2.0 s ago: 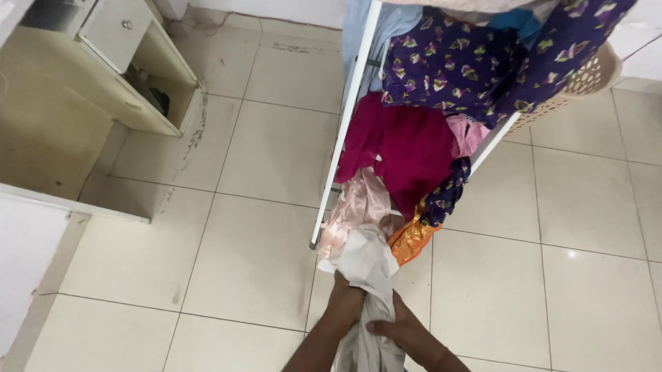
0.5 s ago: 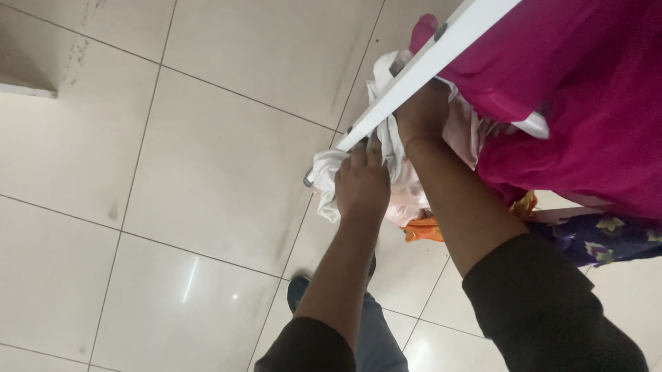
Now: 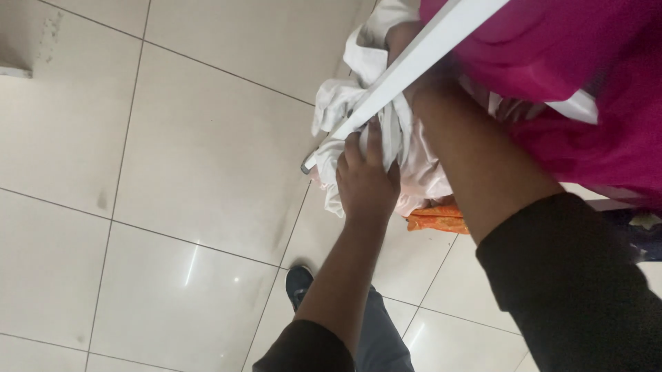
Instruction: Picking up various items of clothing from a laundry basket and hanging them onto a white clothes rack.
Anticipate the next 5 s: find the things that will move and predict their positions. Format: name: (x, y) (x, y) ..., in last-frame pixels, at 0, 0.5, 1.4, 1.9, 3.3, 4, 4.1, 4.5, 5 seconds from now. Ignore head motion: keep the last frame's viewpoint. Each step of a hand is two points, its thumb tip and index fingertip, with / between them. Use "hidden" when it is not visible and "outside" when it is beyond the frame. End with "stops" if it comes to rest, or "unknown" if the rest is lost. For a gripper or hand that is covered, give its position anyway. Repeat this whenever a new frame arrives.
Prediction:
white cloth: (357, 109) (359, 87) (345, 136) (345, 136) hidden hidden hidden hidden hidden
left hand: (395, 163)/(371, 119) (384, 157)/(370, 116) (433, 271)/(408, 244) outside outside outside outside outside outside
right hand: (394, 44)/(396, 40) (390, 129)/(387, 95) (506, 319)/(512, 288) outside unknown

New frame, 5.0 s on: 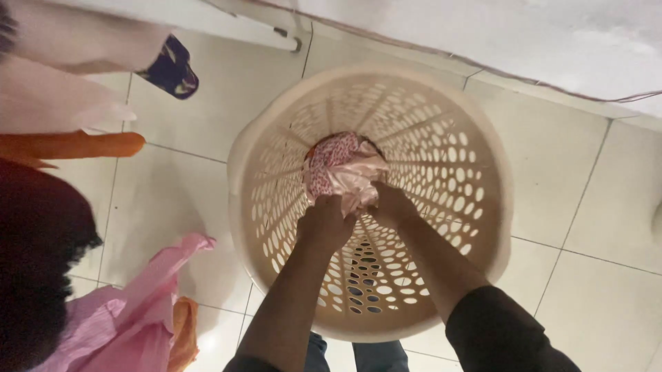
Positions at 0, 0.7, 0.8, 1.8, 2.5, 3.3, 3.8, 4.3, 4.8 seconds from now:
pale pink satin cloth: (355, 184) (375, 168) (378, 164) (363, 186) (468, 205) hidden hidden hidden hidden
left hand: (355, 216)/(337, 202) (360, 160)/(346, 158) (364, 160)/(349, 155) (348, 187)/(345, 179) (357, 224)/(351, 201) unknown
right hand: (365, 210)/(373, 181) (387, 183)/(386, 157) (389, 184)/(386, 158) (375, 169)/(371, 166) outside unknown

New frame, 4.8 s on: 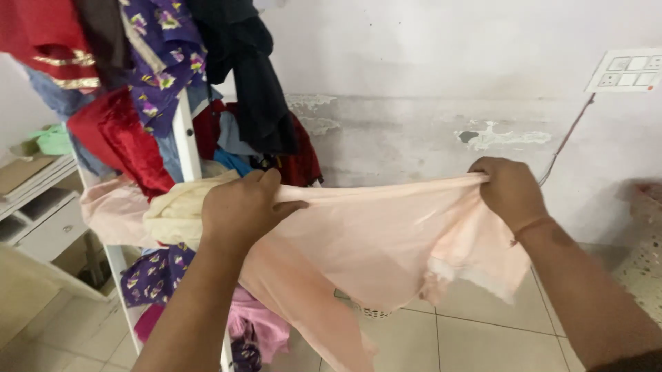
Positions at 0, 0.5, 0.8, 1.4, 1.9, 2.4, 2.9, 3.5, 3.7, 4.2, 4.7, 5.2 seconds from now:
pale pink satin cloth: (378, 243) (293, 320) outside outside outside (99, 371) outside outside outside outside outside outside
left hand: (301, 207)/(267, 189) (91, 308)/(86, 295) outside outside outside (116, 355)/(129, 366) outside outside outside outside outside outside
right hand: (484, 178)/(472, 171) (447, 250)/(435, 234) (380, 310)/(367, 292) (332, 274)/(336, 259) (270, 296)/(290, 281) outside/(111, 362) outside outside outside outside outside outside

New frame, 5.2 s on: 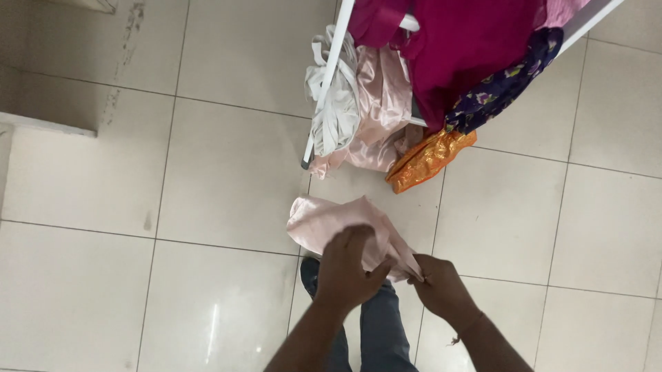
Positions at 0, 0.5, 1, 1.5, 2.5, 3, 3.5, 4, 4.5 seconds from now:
pale pink satin cloth: (346, 227) (399, 225) (421, 218) (408, 159) (435, 128) (412, 128) (397, 108) (389, 136) (389, 136)
left hand: (391, 262)/(372, 233) (361, 244)/(360, 233) (387, 246)/(373, 242) (396, 197)/(391, 191) (418, 128)/(418, 103) (402, 119)/(399, 91) (409, 128)/(412, 105) (400, 151)/(390, 128) (443, 219)/(430, 195)
right hand: (409, 278)/(402, 266) (446, 232)/(433, 221) (450, 212)/(452, 196) (403, 151)/(409, 127) (409, 104)/(411, 86) (415, 119)/(419, 92) (416, 111)/(431, 83) (423, 145)/(436, 119) (507, 219)/(529, 188)

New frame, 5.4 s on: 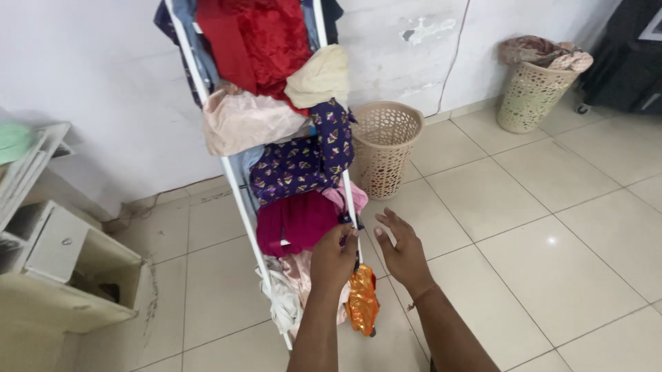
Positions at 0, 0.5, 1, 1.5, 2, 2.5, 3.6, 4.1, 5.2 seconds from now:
orange textured cloth: hidden hidden hidden (379, 188) (379, 188) (379, 188) (379, 188) (357, 165) (365, 171)
left hand: (356, 231)/(352, 226) (439, 154)/(430, 154) (421, 120)/(414, 121) (395, 100)/(388, 103) (388, 102)/(384, 107) (380, 125)/(371, 129) (357, 152)/(354, 158) (360, 156)/(358, 161) (370, 162)/(364, 167)
right hand: (377, 231)/(379, 216) (461, 157)/(458, 149) (454, 104)/(451, 101) (419, 84)/(415, 78) (402, 94)/(399, 93) (390, 126)/(388, 125) (364, 157)/(358, 154) (365, 162)/(365, 157) (369, 164)/(371, 167)

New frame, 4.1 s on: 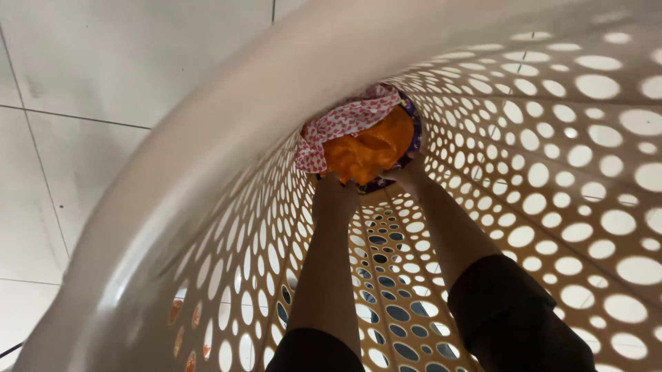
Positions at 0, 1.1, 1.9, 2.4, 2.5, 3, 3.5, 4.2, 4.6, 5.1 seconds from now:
orange textured cloth: (367, 148) (370, 173) (393, 353) hidden hidden hidden hidden hidden hidden hidden
left hand: (352, 180)/(339, 177) (350, 224)/(331, 209) outside/(318, 350) unknown
right hand: (381, 174)/(408, 152) (394, 176)/(390, 182) unknown

